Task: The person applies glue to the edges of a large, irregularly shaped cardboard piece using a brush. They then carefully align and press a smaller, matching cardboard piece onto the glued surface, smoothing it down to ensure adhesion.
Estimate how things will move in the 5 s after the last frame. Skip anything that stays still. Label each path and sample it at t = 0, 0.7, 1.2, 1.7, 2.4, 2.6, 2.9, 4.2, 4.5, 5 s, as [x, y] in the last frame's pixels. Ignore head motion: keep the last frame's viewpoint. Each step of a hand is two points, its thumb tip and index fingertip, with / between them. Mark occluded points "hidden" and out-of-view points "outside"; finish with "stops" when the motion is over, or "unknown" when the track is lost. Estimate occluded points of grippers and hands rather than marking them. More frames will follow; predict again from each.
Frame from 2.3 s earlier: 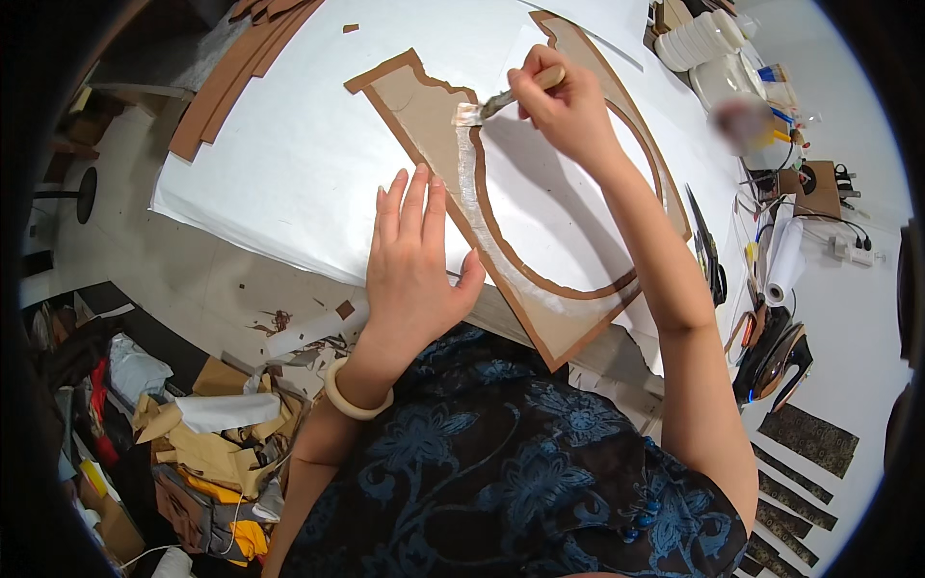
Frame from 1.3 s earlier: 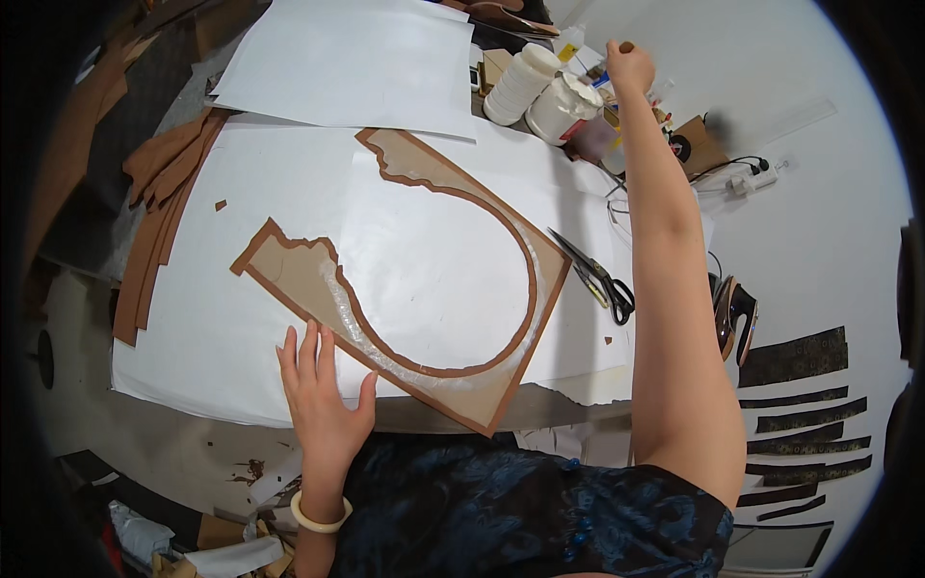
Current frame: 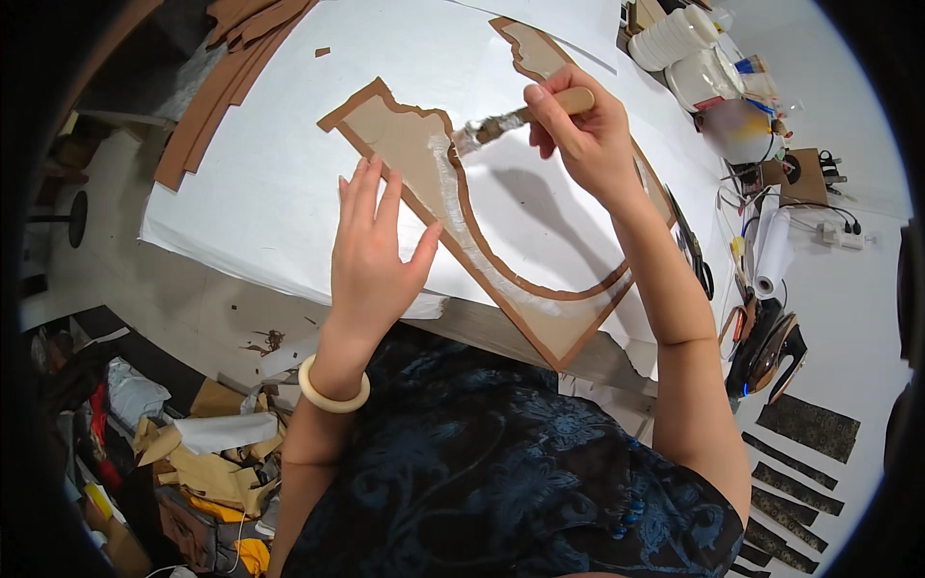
wooden-handled glue brush: [520, 117] [488, 81] [470, 74] [434, 70] [417, 71] [404, 69] [403, 63] [440, 80] [474, 82] [476, 101]
right hand: [528, 92]/[535, 111] [492, 52]/[499, 71] [469, 52]/[479, 66] [419, 53]/[434, 61] [403, 54]/[418, 61] [392, 48]/[409, 61] [394, 44]/[407, 55] [431, 60]/[443, 68] [471, 54]/[478, 70] [474, 79]/[483, 97]

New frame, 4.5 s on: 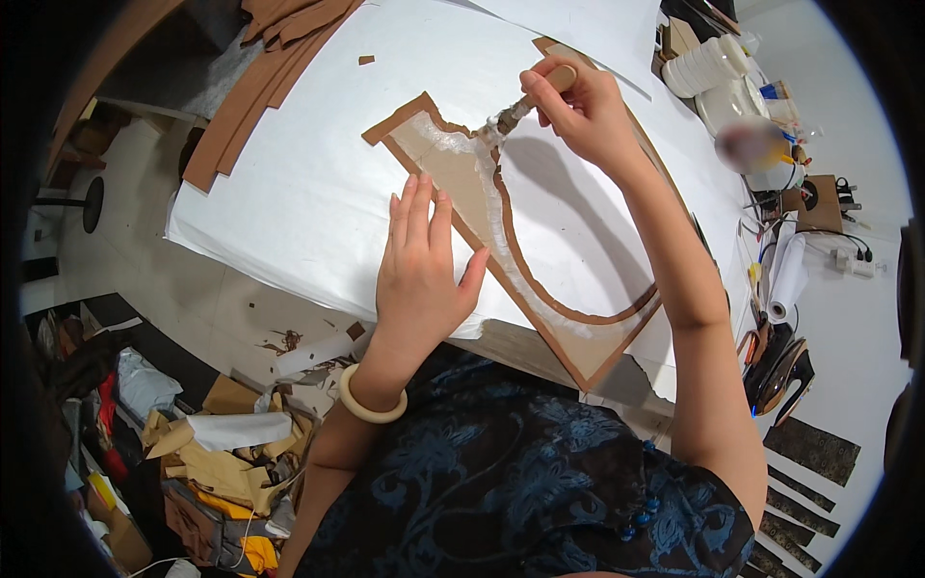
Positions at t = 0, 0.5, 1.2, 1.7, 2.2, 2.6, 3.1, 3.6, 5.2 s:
U-shaped cardboard piece with brown edging: [584, 348] [584, 348] [584, 348] [584, 348] [584, 348] [599, 331] [508, 327] [418, 322] [452, 258]
wooden-handled glue brush: [523, 105] [526, 126] [775, 201] [786, 127] hidden hidden hidden hidden hidden
left hand: [480, 250]/[445, 197] [476, 248]/[445, 194] [450, 245]/[437, 205] [505, 338]/[503, 324] [517, 345]/[527, 336] [554, 311]/[553, 308] [462, 286]/[454, 252] [350, 280]/[347, 252] [460, 125]/[463, 108]
right hand: [522, 77]/[527, 93] [526, 104]/[532, 122] [777, 186]/[769, 183] [786, 123]/[786, 124] [647, 273]/[634, 263] [623, 264]/[605, 254] [699, 186]/[680, 184] [687, 225]/[654, 218] [494, 158]/[491, 157]

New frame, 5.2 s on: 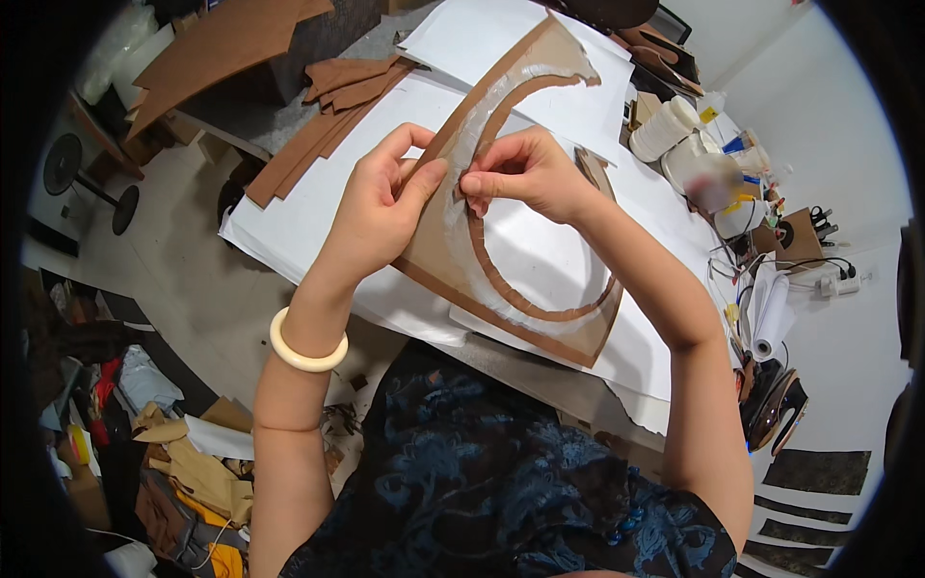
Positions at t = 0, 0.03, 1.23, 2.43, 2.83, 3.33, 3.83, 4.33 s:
U-shaped cardboard piece with brown edging: [442, 254] [442, 254] [442, 273] [417, 245] [414, 245] [401, 256] [382, 261] [398, 230]
left hand: [448, 165]/[451, 158] [448, 166]/[451, 160] [445, 185]/[444, 185] [418, 255]/[428, 247] [415, 257]/[422, 246] [420, 269]/[417, 254] [388, 278]/[396, 261] [413, 262]/[417, 237]
right hand: [467, 186]/[467, 189] [466, 188]/[467, 191] [468, 234]/[471, 236] [455, 234]/[455, 247] [447, 250]/[457, 262] [464, 210]/[465, 237] [617, 276]/[597, 271] [695, 255]/[688, 228]

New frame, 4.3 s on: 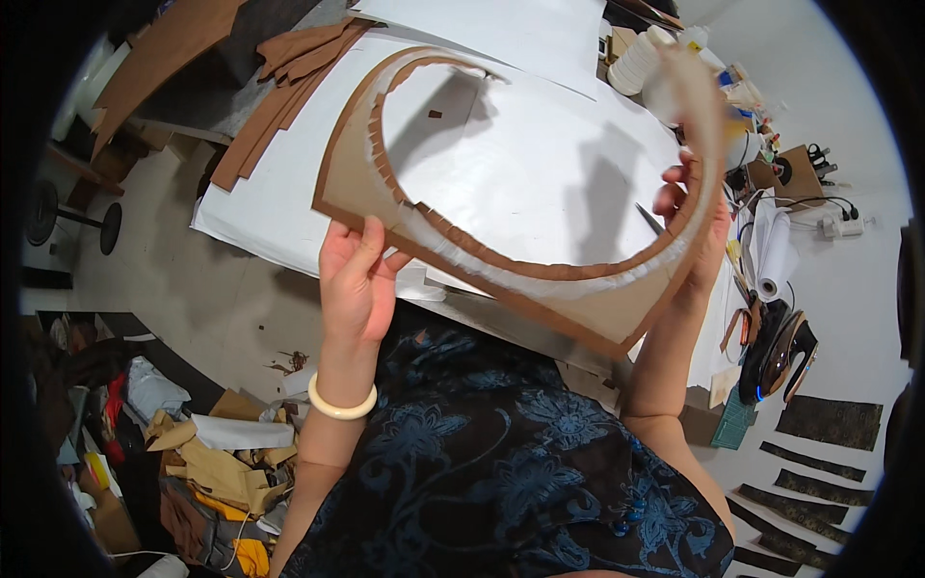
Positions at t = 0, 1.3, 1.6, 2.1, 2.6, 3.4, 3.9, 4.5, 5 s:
U-shaped cardboard piece with brown edging: [356, 185] [504, 125] [502, 125] [502, 122] [498, 118] [504, 111] [503, 107] [516, 100] [515, 98]
left hand: [373, 217]/[377, 190] [501, 151]/[507, 161] [502, 153]/[509, 160] [496, 148]/[509, 160] [488, 141]/[506, 151] [492, 137]/[506, 150] [489, 130]/[505, 148] [509, 182]/[513, 208] [506, 183]/[510, 209]
right hand: [688, 183]/[678, 155] [536, 154]/[527, 169] [529, 152]/[526, 173] [525, 169]/[522, 190] [521, 174]/[518, 193] [523, 189]/[516, 207] [512, 203]/[515, 217] [526, 167]/[517, 183] [524, 174]/[523, 194]

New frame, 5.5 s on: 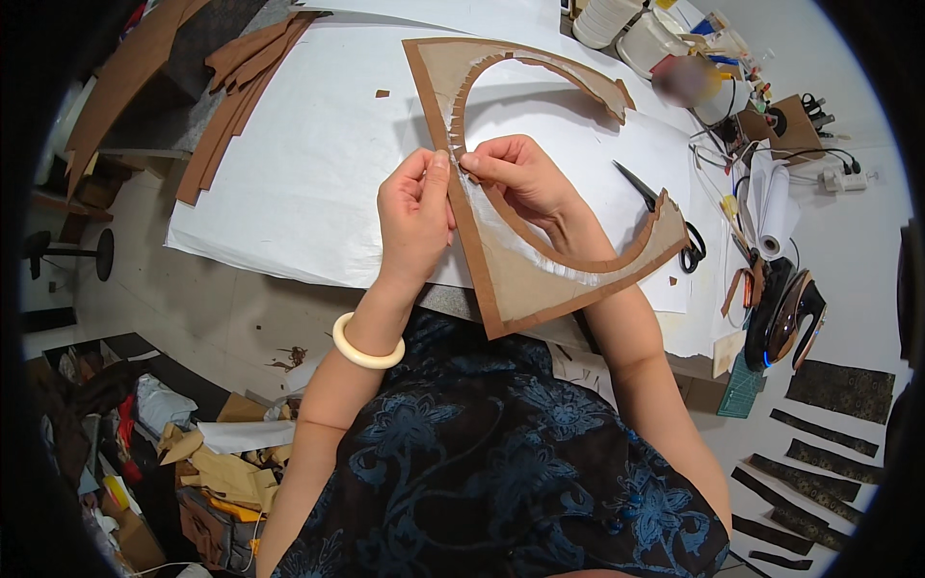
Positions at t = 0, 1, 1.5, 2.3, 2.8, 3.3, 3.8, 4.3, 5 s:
U-shaped cardboard piece with brown edging: [444, 62] [448, 51] [454, 28] [425, 43] [435, 62] [439, 86] stops
left hand: [442, 154]/[455, 182] [433, 149]/[444, 177] [422, 164]/[440, 195] [406, 195]/[420, 223] [407, 197]/[421, 226] [404, 202]/[418, 227] [376, 218]/[402, 213] [378, 212]/[392, 208] [388, 213]/[384, 195]
right hand: [465, 156]/[468, 177] [461, 179]/[468, 199] [449, 174]/[462, 193] [437, 175]/[445, 196] [441, 199]/[458, 216] [445, 224]/[460, 236] [416, 188]/[430, 206] [411, 201]/[424, 218] [417, 216]/[431, 233]

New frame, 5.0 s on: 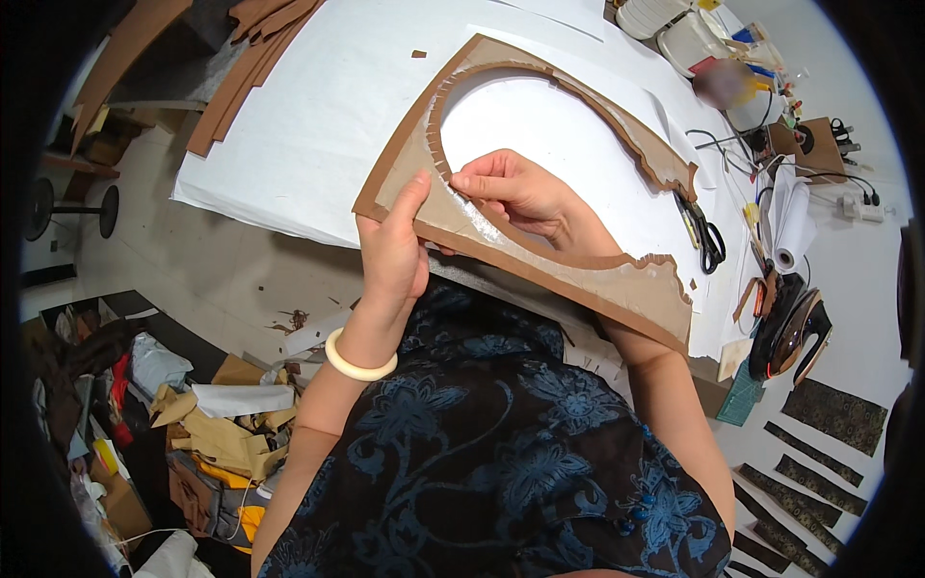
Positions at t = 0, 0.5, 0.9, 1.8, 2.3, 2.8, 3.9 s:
U-shaped cardboard piece with brown edging: [484, 52] [497, 56] [504, 56] [510, 32] [523, 40] [532, 41] [584, 49]
left hand: [421, 174]/[417, 156] [416, 169]/[414, 155] [420, 170]/[421, 159] [398, 147]/[427, 171] [391, 147]/[423, 166] [388, 131]/[424, 151] [417, 112]/[449, 138]
right hand: [452, 180]/[464, 200] [455, 193]/[462, 211] [471, 200]/[477, 215] [428, 143]/[426, 161] [427, 149]/[434, 168] [432, 152]/[437, 169] [450, 121]/[461, 137]

